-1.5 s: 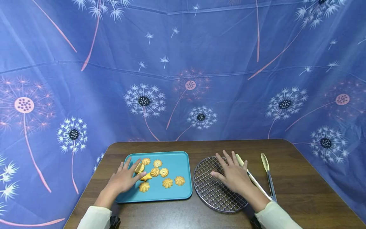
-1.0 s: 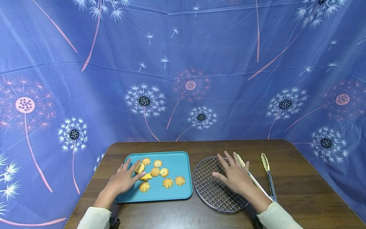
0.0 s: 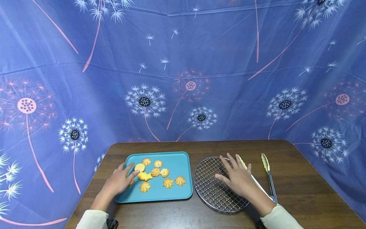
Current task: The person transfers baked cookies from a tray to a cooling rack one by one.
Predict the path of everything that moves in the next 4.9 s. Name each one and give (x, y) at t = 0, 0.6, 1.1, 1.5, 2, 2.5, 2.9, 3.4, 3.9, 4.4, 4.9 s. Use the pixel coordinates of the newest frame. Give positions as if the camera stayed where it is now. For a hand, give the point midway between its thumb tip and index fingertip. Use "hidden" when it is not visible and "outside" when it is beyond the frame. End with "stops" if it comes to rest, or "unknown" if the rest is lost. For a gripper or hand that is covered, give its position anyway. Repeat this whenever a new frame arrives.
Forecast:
left hand: (139, 168) (131, 172) (128, 175) stops
right hand: (222, 166) (225, 167) (226, 168) (228, 168) (229, 168) (234, 170) (238, 171) (243, 172) (248, 173) (254, 174) (261, 176)

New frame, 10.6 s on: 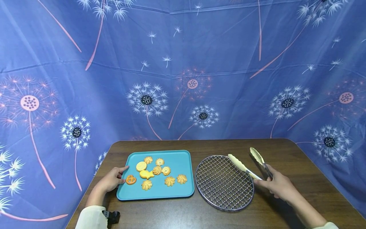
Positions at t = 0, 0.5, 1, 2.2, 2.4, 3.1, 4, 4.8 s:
metal tongs with cream tips: (262, 173) (260, 174) (257, 174) (246, 176) (244, 176) (238, 179) (230, 181) (222, 183)
right hand: (265, 174) (262, 174) (260, 175) (248, 177) (247, 177) (240, 179) (233, 182) (226, 185)

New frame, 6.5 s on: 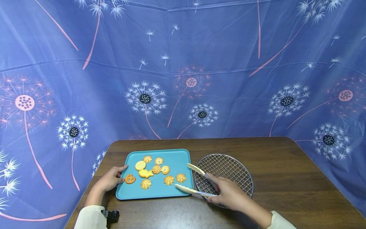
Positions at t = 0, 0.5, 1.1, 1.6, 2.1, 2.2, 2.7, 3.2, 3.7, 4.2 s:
metal tongs with cream tips: (208, 187) (206, 186) (205, 187) (205, 187) (205, 186) (205, 186) (207, 185) (209, 184) (212, 183) (216, 180)
golden star-piped cookie: (181, 178) (181, 178) (181, 178) (180, 179) (181, 178) (181, 178) (182, 176) (185, 175) (188, 173) (192, 170)
right hand: (211, 189) (209, 188) (206, 189) (206, 189) (207, 187) (207, 187) (209, 186) (211, 186) (215, 185) (219, 183)

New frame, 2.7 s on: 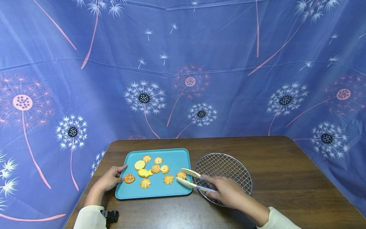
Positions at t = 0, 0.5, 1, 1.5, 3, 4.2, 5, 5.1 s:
metal tongs with cream tips: (206, 184) (208, 183) (211, 182) (215, 180) (228, 177) stops
golden star-piped cookie: (181, 176) (184, 174) (187, 172) (192, 169) (206, 166) stops
right hand: (208, 185) (211, 185) (214, 184) (218, 182) (232, 180) stops

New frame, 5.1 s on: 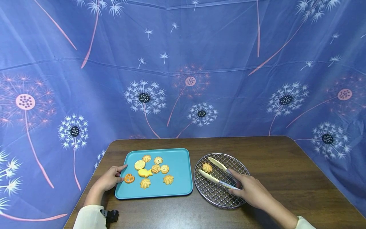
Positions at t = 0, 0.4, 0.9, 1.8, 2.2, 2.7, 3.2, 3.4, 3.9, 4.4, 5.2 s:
metal tongs with cream tips: (228, 178) (225, 179) (222, 179) (216, 181) (212, 182) (208, 184) (203, 186) (202, 187) (198, 188) (196, 189) (194, 189)
right hand: (233, 182) (230, 182) (226, 181) (219, 183) (216, 184) (212, 185) (207, 187) (205, 187) (201, 189) (199, 190) (197, 191)

